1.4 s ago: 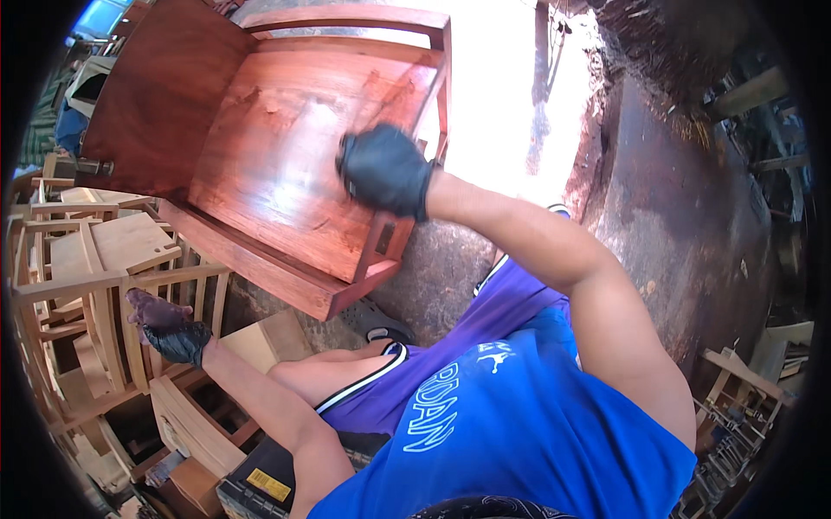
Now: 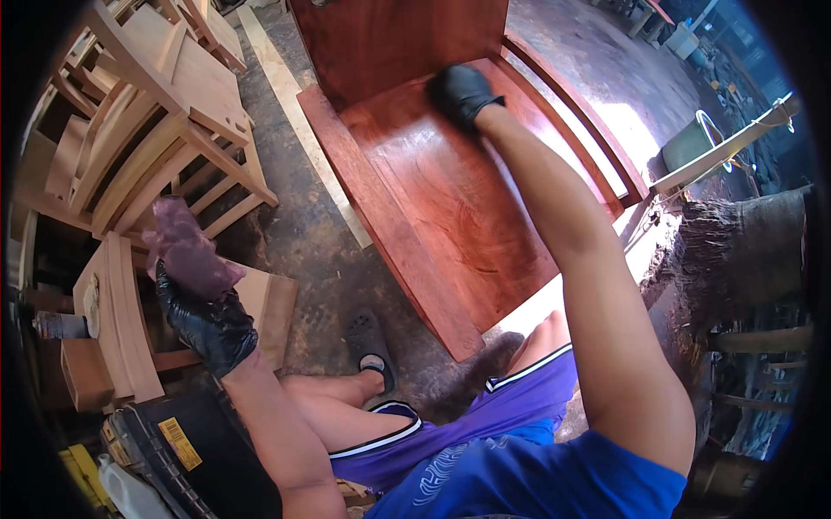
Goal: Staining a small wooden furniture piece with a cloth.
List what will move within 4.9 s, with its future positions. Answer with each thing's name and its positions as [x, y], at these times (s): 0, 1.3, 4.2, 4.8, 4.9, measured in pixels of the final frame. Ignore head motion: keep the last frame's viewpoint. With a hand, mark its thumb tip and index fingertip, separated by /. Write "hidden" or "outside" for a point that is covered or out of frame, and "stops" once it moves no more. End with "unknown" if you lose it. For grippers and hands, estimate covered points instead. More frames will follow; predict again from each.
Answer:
left hand: [188, 264]/[170, 241] [159, 226]/[159, 192] unknown
right hand: [435, 93]/[442, 95] [502, 216]/[494, 208] unknown

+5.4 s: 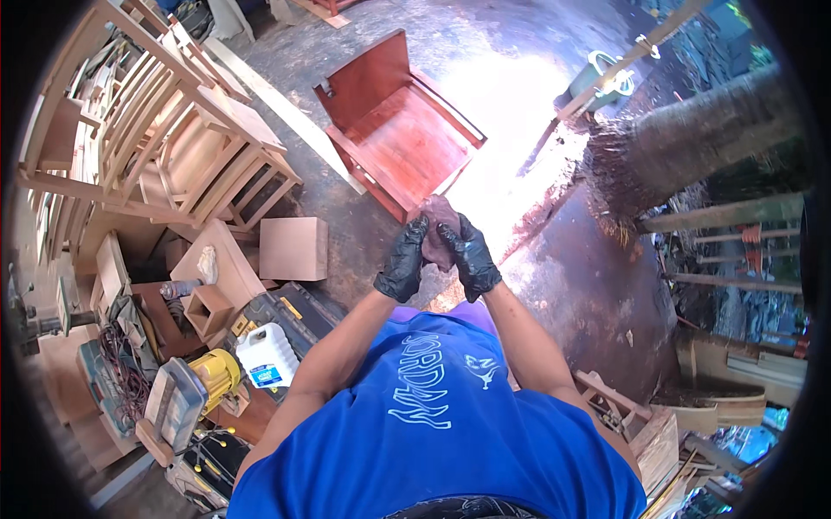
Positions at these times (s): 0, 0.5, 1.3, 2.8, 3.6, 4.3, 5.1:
purple-brown stained cloth: [439, 231] [436, 136] [391, 43] [321, 100] [326, 78] [343, 109] [311, 63]
left hand: [415, 217]/[430, 213] [336, 179]/[339, 175] [278, 142]/[282, 141] [279, 114]/[287, 112] [294, 111]/[302, 109] [292, 139]/[298, 137] [283, 111]/[289, 110]
right hand: [440, 230]/[446, 207] [440, 129]/[439, 124] [394, 40]/[394, 37] [313, 101]/[335, 98] [316, 78]/[320, 82] [332, 116]/[337, 115] [303, 59]/[305, 63]

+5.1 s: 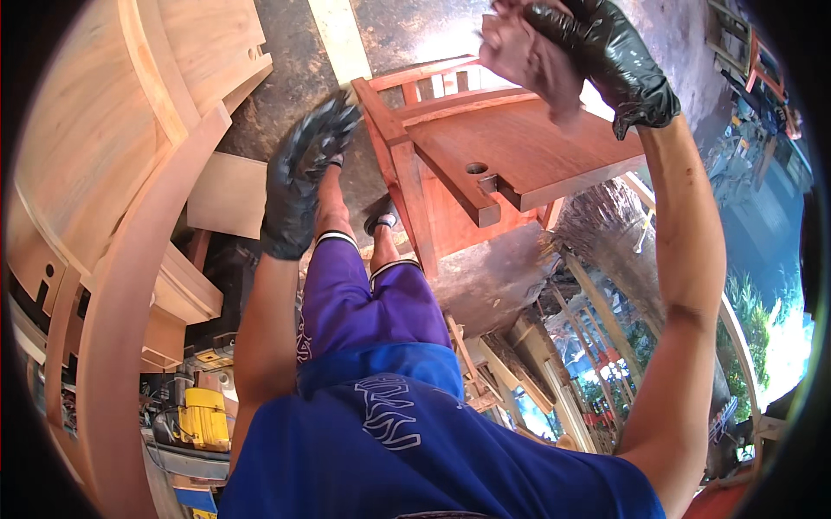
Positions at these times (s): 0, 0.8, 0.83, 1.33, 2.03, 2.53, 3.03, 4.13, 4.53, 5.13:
purple-brown stained cloth: [526, 58] [456, 175] [457, 184] [512, 190] [460, 134] [506, 141] [459, 226] [523, 206] [500, 201] [477, 260]
left hand: [333, 128]/[342, 91] [435, 178]/[441, 174] [429, 196]/[437, 189] [475, 213]/[504, 181] [437, 183]/[441, 148] [499, 167]/[503, 123] [448, 226]/[476, 204] [530, 228]/[531, 177] [507, 208]/[507, 196] [490, 267]/[486, 245]
right hand: [519, 16]/[504, 6] [611, 101]/[607, 86] [614, 103]/[610, 87] [617, 100]/[612, 94] [640, 118]/[627, 95] [654, 125]/[635, 97] [654, 122]/[639, 94] [649, 112]/[636, 89] [641, 107]/[629, 83] [640, 105]/[639, 78]

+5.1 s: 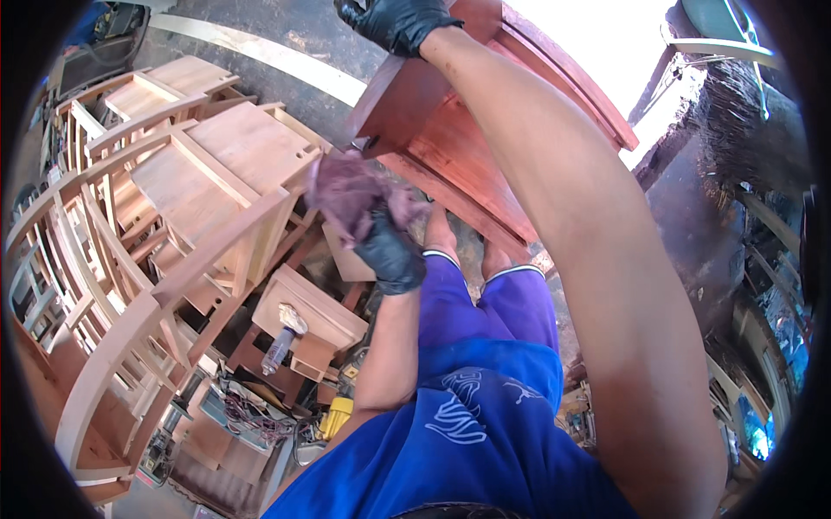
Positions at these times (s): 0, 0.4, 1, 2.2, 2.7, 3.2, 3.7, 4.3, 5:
purple-brown stained cloth: [353, 192] [373, 134] [376, 215] [341, 158] [338, 157] [330, 154] [337, 133] [336, 148] [324, 143]
left hand: [380, 194]/[379, 179] [404, 132]/[371, 123] [395, 228]/[374, 221] [353, 155]/[374, 153] [343, 147]/[356, 152] [336, 142]/[347, 134] [350, 148]/[353, 145] [339, 151]/[349, 146] [349, 134]/[364, 129]
right hand: [342, 1]/outside [348, 1]/outside outside [356, 3]/outside [350, 4]/outside [351, 6]/outside [354, 7]/outside [356, 7]/outside [343, 8]/outside

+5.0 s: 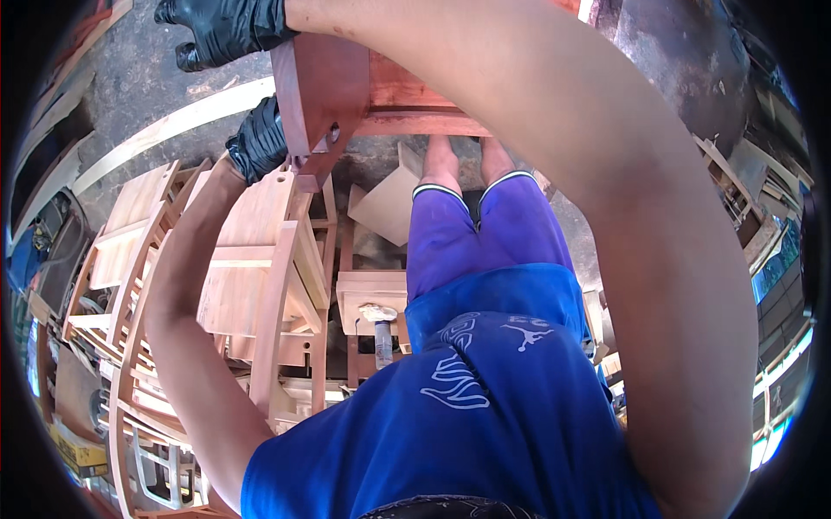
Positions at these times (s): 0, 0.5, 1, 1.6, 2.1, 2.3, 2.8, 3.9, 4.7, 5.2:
purple-brown stained cloth: [293, 161] [289, 142] [343, 199] [309, 154] [355, 115] [332, 173] [360, 127] [552, 144] [442, 167] [521, 142]
left hand: [310, 134]/[321, 118] [308, 158]/[317, 142] [334, 200]/[327, 177] [314, 151]/[286, 169] [359, 109]/[312, 129] [381, 177]/[332, 197] [415, 101]/[381, 101] [545, 154]/[545, 139] [423, 177]/[417, 151] [517, 146]/[507, 129]
right hand: [190, 45]/[191, 10] [196, 37]/[201, 3] [191, 39]/[193, 9] [214, 15]/[191, 6] outside outside outside/[179, 2] [332, 15]/outside [572, 123]/[549, 109] [519, 118]/[511, 110]

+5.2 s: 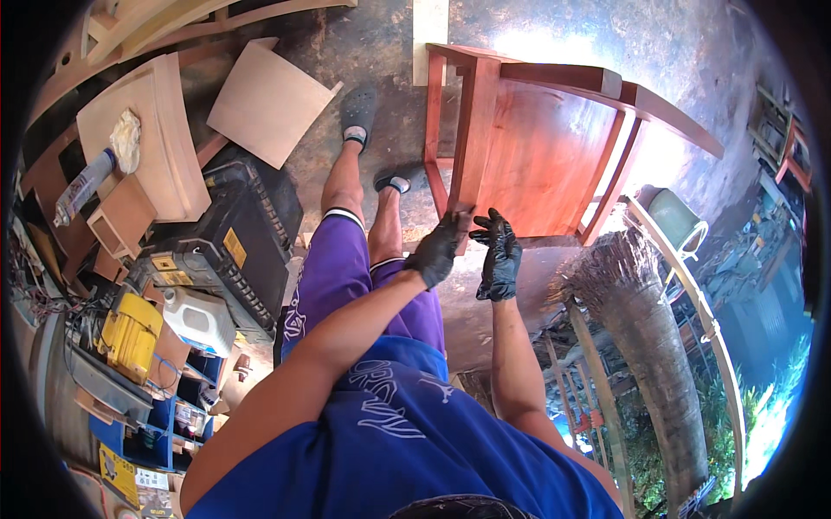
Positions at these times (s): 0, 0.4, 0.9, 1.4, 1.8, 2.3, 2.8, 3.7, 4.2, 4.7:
purple-brown stained cloth: [461, 226] [490, 7] [494, 17] [564, 75] [414, 43] [454, 181] [473, 265] [490, 202] [554, 97] [524, 123]
left hand: [461, 225]/[464, 207] [484, 29]/[489, 24] outside/[491, 3] [559, 61]/[553, 70] [386, 25]/[400, 20] [402, 195]/[408, 167] [412, 239]/[424, 212] [480, 211]/[475, 104] outside [634, 1]/outside
right hand: [503, 224]/[492, 210] [509, 236]/[500, 227] [491, 235]/[480, 225] [476, 255]/[465, 245] [502, 218]/[523, 195] [449, 194]/[469, 174] [475, 264]/[491, 255] [492, 201]/[504, 195] [557, 102]/[574, 102] [557, 99]/[554, 83]

